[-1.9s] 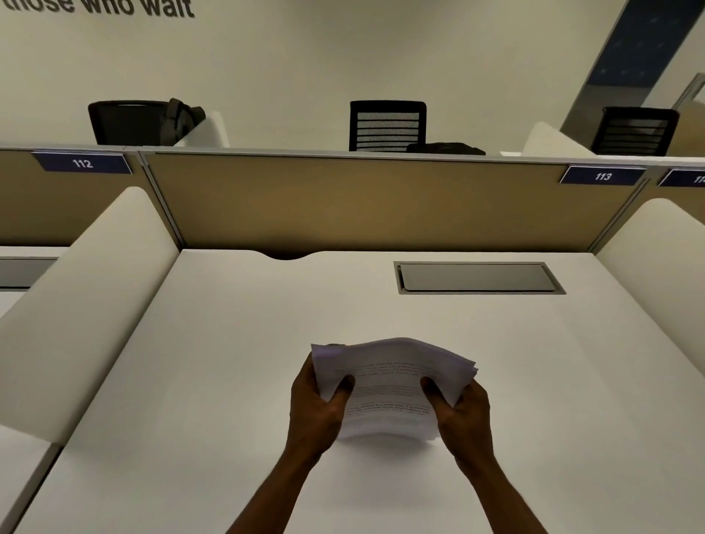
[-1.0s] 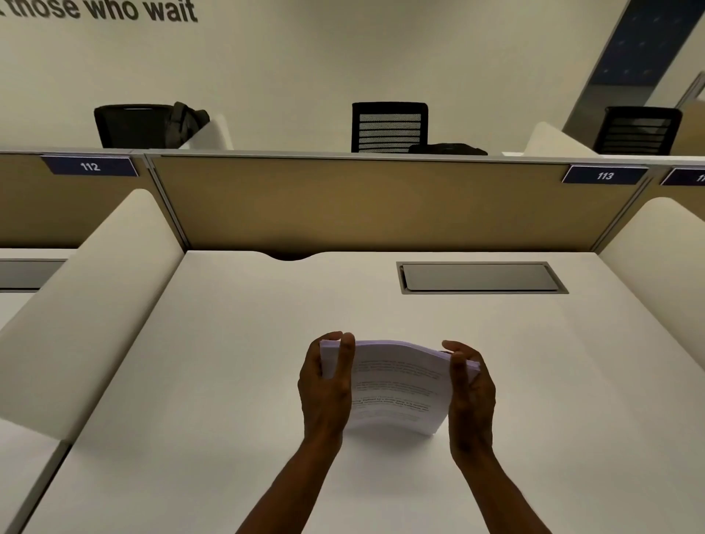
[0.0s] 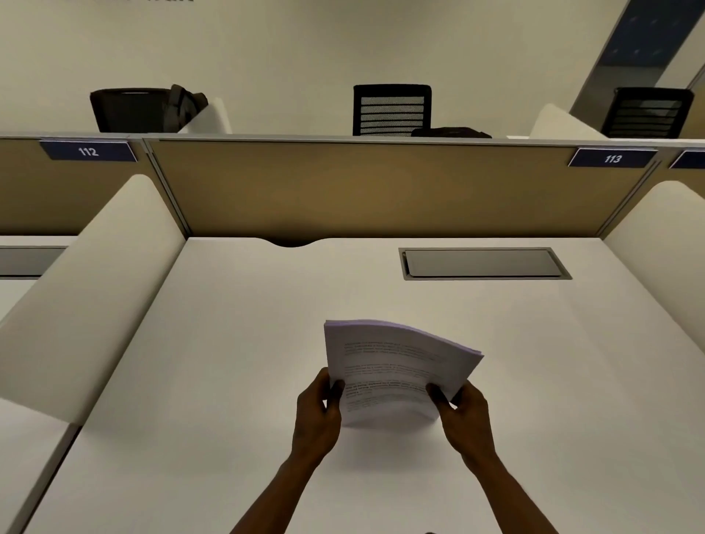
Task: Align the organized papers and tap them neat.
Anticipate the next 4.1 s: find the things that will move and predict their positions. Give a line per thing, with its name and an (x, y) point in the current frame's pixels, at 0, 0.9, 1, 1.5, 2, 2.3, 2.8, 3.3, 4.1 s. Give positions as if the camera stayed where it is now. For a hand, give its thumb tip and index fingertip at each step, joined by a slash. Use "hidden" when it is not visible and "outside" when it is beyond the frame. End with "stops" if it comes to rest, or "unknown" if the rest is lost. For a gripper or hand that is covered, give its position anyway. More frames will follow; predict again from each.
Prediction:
stack of printed white papers: (393, 374) (410, 375) (410, 379) (389, 388) (393, 374) (393, 379) (403, 382) (417, 363) (392, 357)
left hand: (340, 380)/(353, 370) (350, 339)/(360, 308) (344, 348)/(359, 336) (320, 360)/(326, 353) (323, 356)/(328, 347) (322, 365)/(327, 353) (324, 357)/(317, 330) (390, 327)/(399, 310) (351, 332)/(353, 324)
right hand: (429, 386)/(433, 375) (428, 349)/(420, 344) (423, 358)/(418, 352) (456, 394)/(453, 380) (455, 375)/(457, 364) (453, 384)/(456, 373) (462, 367)/(458, 357) (444, 330)/(437, 326) (431, 356)/(433, 340)

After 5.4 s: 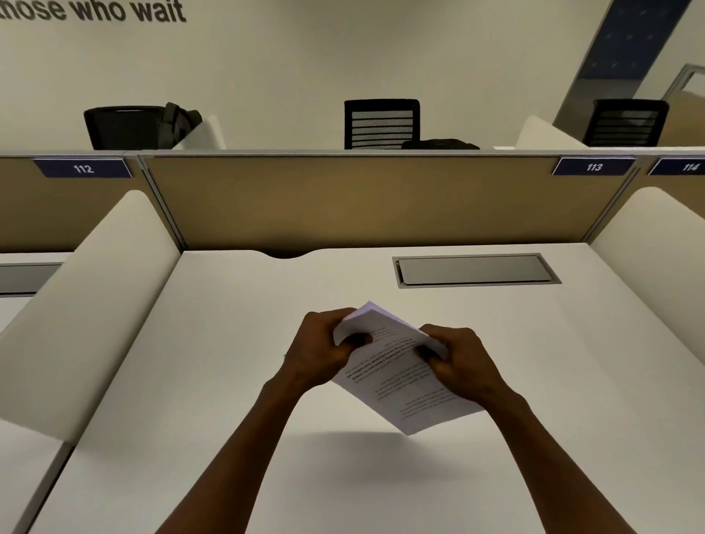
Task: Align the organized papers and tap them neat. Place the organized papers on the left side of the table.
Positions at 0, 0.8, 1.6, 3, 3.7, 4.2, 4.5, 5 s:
stack of printed white papers: (399, 371) (380, 363) (374, 382) (379, 374) (379, 368) (367, 306) (355, 340) (337, 378)
left hand: (364, 333)/(372, 322) (323, 331)/(326, 333) (317, 372)/(317, 364) (374, 344)/(381, 306) (372, 332)/(378, 314) (296, 267)/(299, 258) (279, 304)/(280, 297) (268, 346)/(266, 343)
right hand: (418, 347)/(409, 345) (451, 372)/(447, 340) (424, 389)/(430, 373) (428, 360)/(426, 362) (427, 344)/(423, 345) (440, 326)/(428, 304) (421, 344)/(407, 340) (404, 419)/(396, 404)

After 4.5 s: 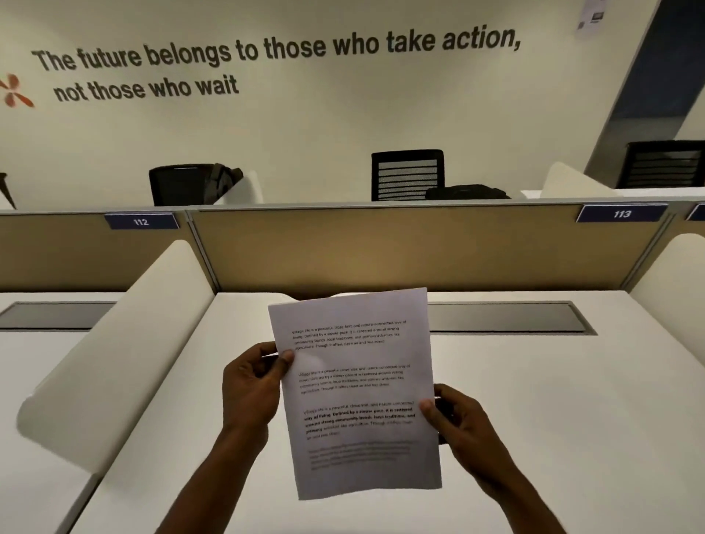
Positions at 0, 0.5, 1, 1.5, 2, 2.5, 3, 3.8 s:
stack of printed white papers: (359, 392) (344, 429) (316, 436) (234, 362) (221, 332) stops
left hand: (289, 352)/(290, 346) (278, 393)/(278, 389) (250, 392)/(248, 378) (201, 319)/(201, 312) (200, 295)/(200, 291) (220, 307)/(205, 302) (217, 310)/(201, 310) (218, 313)/(201, 310)
right hand: (424, 400)/(411, 394) (412, 480)/(404, 461) (376, 489)/(373, 467) (263, 408)/(269, 395) (233, 365)/(241, 359) (239, 347)/(247, 348) (246, 354)/(253, 348) (242, 359)/(255, 350)

